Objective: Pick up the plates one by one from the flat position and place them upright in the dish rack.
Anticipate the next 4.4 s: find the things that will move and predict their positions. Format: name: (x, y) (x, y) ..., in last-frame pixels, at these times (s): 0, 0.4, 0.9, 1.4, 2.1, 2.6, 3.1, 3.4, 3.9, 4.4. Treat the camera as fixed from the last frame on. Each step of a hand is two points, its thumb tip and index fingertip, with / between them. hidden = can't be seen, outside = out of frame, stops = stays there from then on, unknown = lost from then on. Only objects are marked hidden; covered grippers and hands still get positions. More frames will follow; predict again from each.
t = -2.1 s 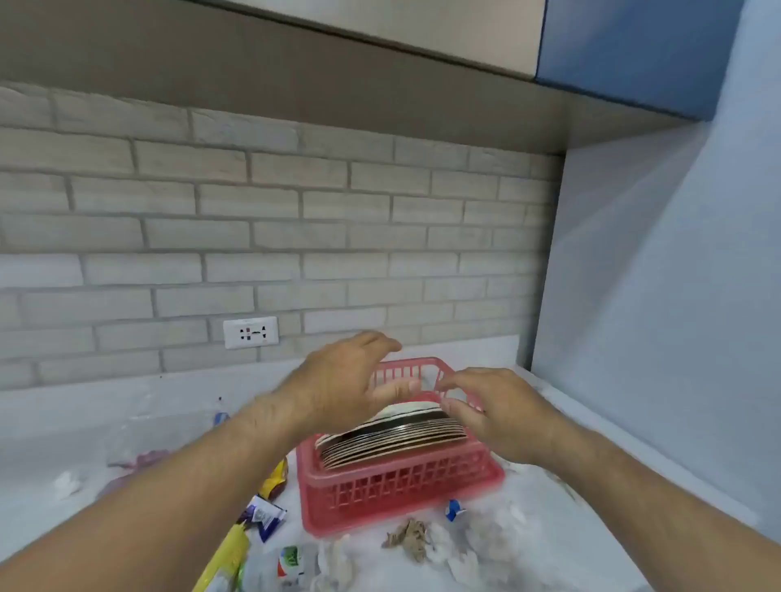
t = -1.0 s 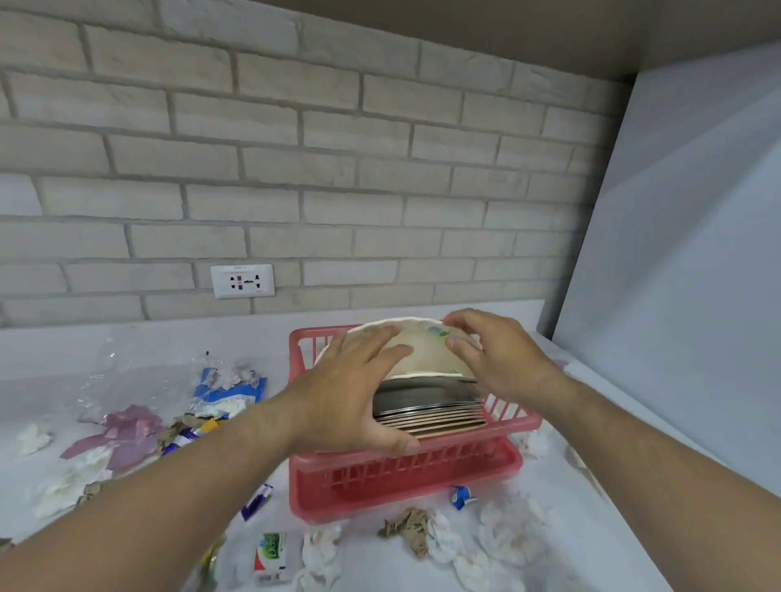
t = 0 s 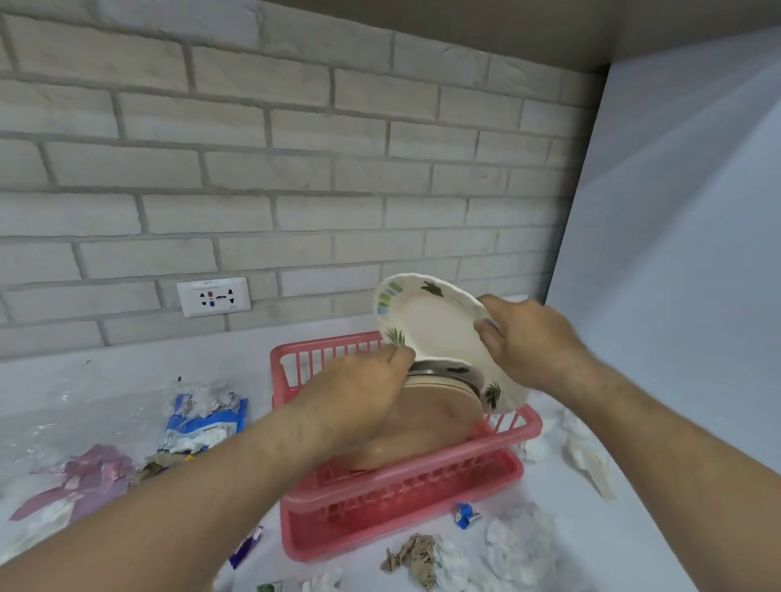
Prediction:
white plate with leaf pattern: (447, 341) (463, 348) (456, 366) (446, 369) (474, 337) (474, 365) (487, 364) (489, 366) (485, 360) (485, 360)
white plate with leaf pattern: (433, 363) (448, 353) (384, 372) (364, 398) (380, 408) (381, 412) (383, 413) (381, 408) (368, 386) (362, 365)
steel plate: hidden hidden hidden (357, 413) (373, 433) (372, 435) (373, 436) (372, 435) (354, 411) (352, 406)
tan plate: (409, 426) (404, 416) (341, 392) (322, 425) (328, 431) (332, 433) (333, 434) (331, 433) (317, 428) (315, 417)
left hand: (394, 383)/(406, 358) (396, 360)/(417, 340) (345, 329)/(371, 342) (335, 391)/(355, 375) (378, 370)/(365, 379) (372, 368)/(365, 378) (374, 368)/(367, 379) (370, 362)/(372, 372) (350, 351)/(357, 326) (346, 338)/(350, 322)
right hand: (480, 315)/(478, 312) (489, 337)/(489, 335) (485, 343)/(487, 344) (476, 354)/(469, 341) (500, 315)/(495, 308) (492, 343)/(487, 334) (511, 351)/(509, 349) (497, 336)/(514, 300) (372, 383)/(366, 351) (373, 365)/(362, 347)

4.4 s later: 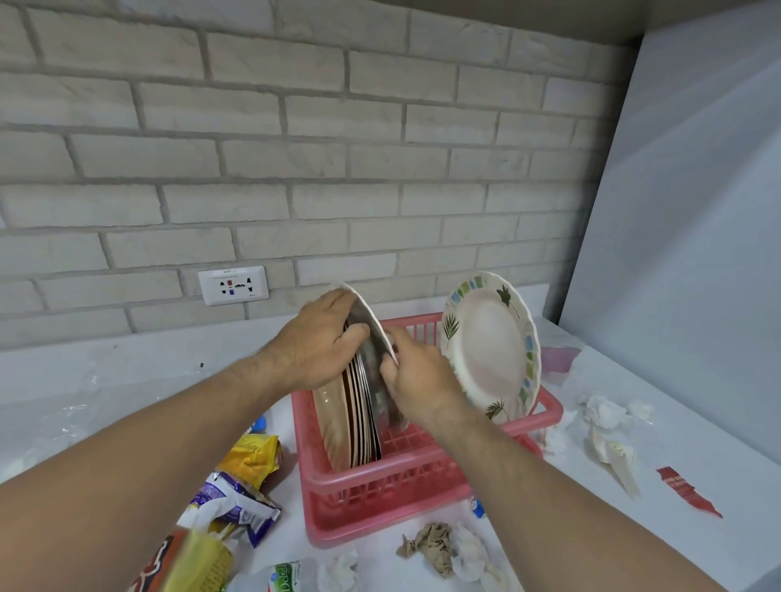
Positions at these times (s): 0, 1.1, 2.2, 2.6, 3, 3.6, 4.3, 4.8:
white plate with leaf pattern: (377, 353) (471, 355) (486, 355) (486, 358) (491, 343) stops
steel plate: (367, 393) (366, 386) (367, 383) (366, 381) (359, 384) (363, 384) (374, 378) (459, 310)
left hand: (361, 325)/(366, 310) (359, 332)/(352, 308) (358, 330)/(352, 300) (357, 328)/(346, 298) (351, 330)/(344, 297) (345, 333)/(352, 299) (348, 332)/(364, 292) (355, 334)/(350, 299)
right hand: (388, 353)/(377, 335) (498, 335)/(487, 318) (494, 337)/(520, 334) (467, 313)/(480, 312) (355, 362)/(353, 346) (370, 375)/(351, 350) (380, 374)/(377, 334) (495, 281)/(496, 271)

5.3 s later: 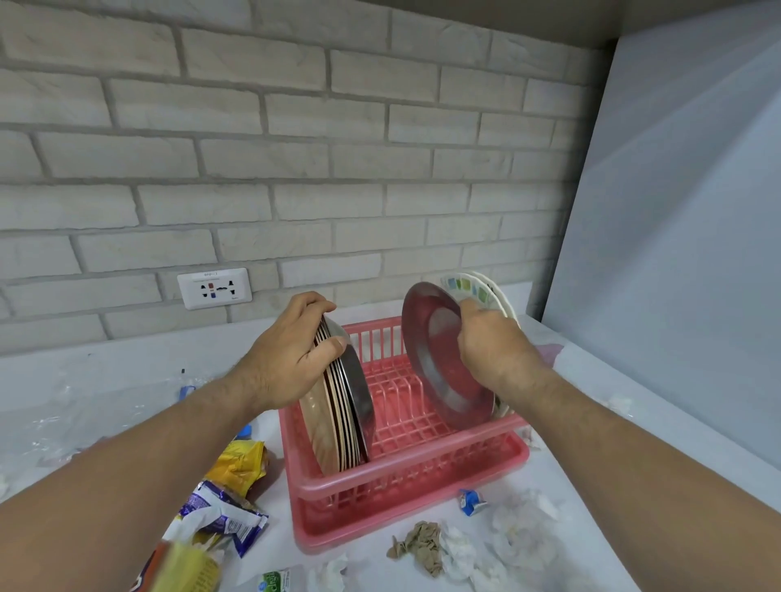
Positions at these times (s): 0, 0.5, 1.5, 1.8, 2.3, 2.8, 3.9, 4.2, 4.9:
steel plate: (448, 355) (451, 358) (432, 359) stops
steel plate: (353, 382) (352, 382) (349, 386) (350, 387) (353, 379) (368, 367) (426, 340) (424, 339) (429, 361)
right hand: (472, 324)/(465, 317) (476, 332)/(462, 295) (347, 390)/(349, 345) (352, 388)/(344, 340) (366, 372)/(346, 346) (395, 362)/(403, 305) (458, 326)/(443, 292) (455, 324)/(442, 291) (469, 337)/(448, 290)

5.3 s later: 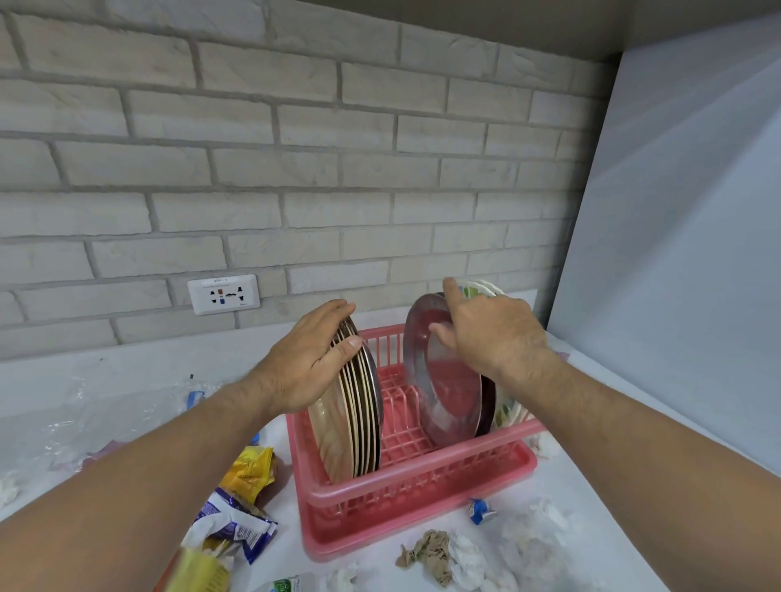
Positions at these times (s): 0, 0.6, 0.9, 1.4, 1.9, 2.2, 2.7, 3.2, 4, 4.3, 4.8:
steel plate: (369, 386) (360, 389) (359, 388) (357, 387) (360, 387) (357, 386) (403, 318) (410, 378) (416, 380) (408, 382) (408, 382)
tan plate: hidden hidden hidden hidden hidden hidden (354, 401) (354, 401) (357, 401) (360, 397) (373, 375)
left hand: (353, 337)/(351, 301) (348, 339)/(357, 300) (352, 339)/(353, 316) (348, 337)/(354, 331) (348, 338)/(360, 321) (344, 334)/(355, 331) (342, 334)/(347, 318) (339, 335)/(345, 316) (347, 335)/(354, 314) (348, 332)/(365, 314) (347, 334)/(343, 312)
right hand: (434, 313)/(452, 282) (364, 359)/(356, 325) (370, 358)/(361, 331) (370, 359)/(366, 367) (382, 359)/(384, 364) (371, 374)/(367, 353) (442, 279)/(440, 266) (444, 357)/(432, 333) (411, 320)/(424, 289) (358, 353)/(346, 354) (406, 343)/(404, 324)

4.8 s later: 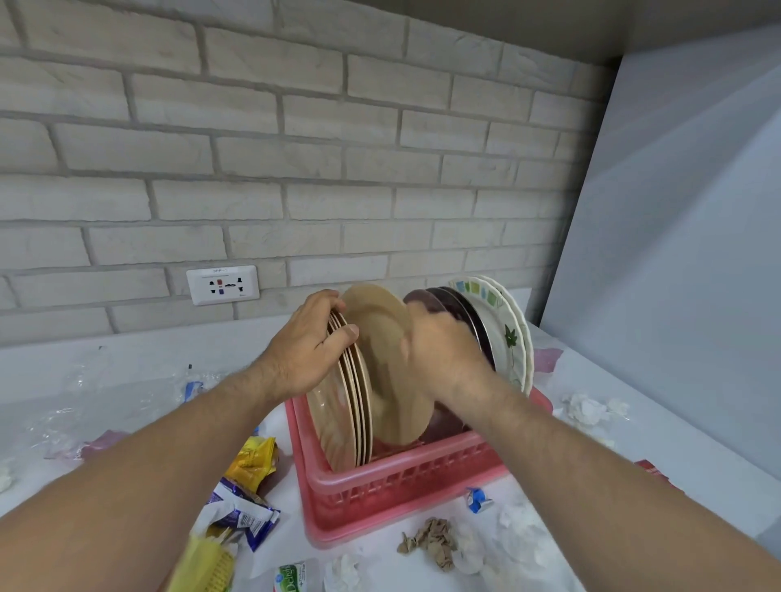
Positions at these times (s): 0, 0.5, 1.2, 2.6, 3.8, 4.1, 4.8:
tan plate: (386, 364) (407, 370) (415, 374) (419, 369) stops
tan plate: (361, 388) (357, 390) (362, 389) (371, 348) (402, 377) (409, 375) (409, 375)
tan plate: hidden hidden hidden (341, 396) (348, 392) (350, 388) (390, 344)
left hand: (354, 325)/(348, 304) (352, 325)/(346, 307) (355, 322)/(353, 304) (338, 323)/(339, 307) (342, 322)/(335, 304) (338, 322)/(355, 320) (339, 329)/(341, 299)
right hand: (412, 335)/(410, 317) (432, 345)/(417, 307) (422, 314)/(427, 305) (403, 310)/(403, 298) (414, 310)/(430, 312) (351, 346)/(363, 375) (422, 296)/(417, 287)

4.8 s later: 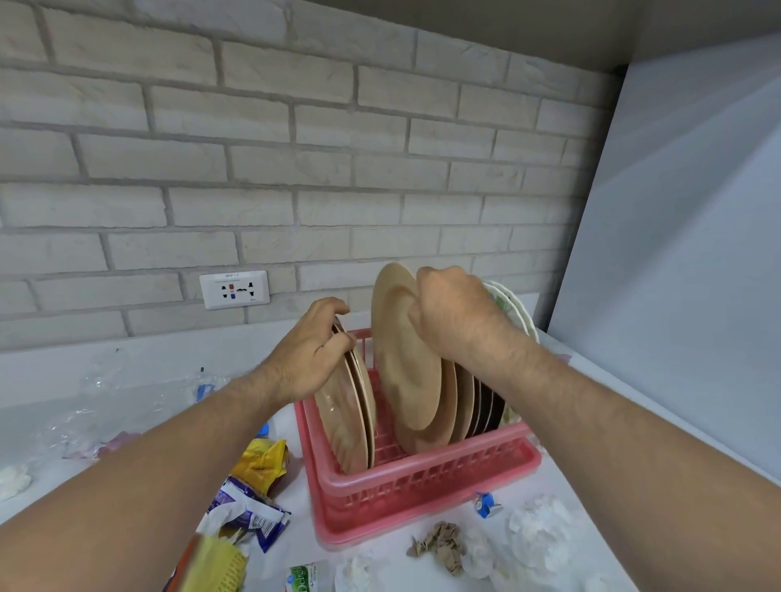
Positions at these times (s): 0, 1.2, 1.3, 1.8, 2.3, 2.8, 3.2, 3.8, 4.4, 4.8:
tan plate: (406, 347) (408, 386) stops
tan plate: (364, 391) (368, 391) (363, 388) (389, 348) (384, 384) stops
tan plate: hidden (358, 399) (357, 398) (356, 395) (352, 396) (352, 395) (344, 397) (351, 384) (363, 382) (372, 389)
tan plate: (342, 402) (340, 404) (338, 403) (338, 401) (335, 402) (335, 401) (329, 401) stops
left hand: (350, 333)/(352, 304) (345, 330)/(359, 307) (344, 330)/(359, 303) (345, 331)/(343, 309) (337, 332)/(338, 313) (338, 329)/(336, 310) (326, 327)/(326, 316) (318, 328)/(315, 312) stops
right hand: (432, 301)/(427, 293) (356, 341)/(362, 357) (360, 353)/(364, 366) (415, 301)/(412, 298) (411, 351)/(405, 346) (402, 325)/(411, 334) (338, 348)/(358, 383) (358, 338)/(363, 341) (372, 339)/(363, 323) (401, 357)/(390, 336)

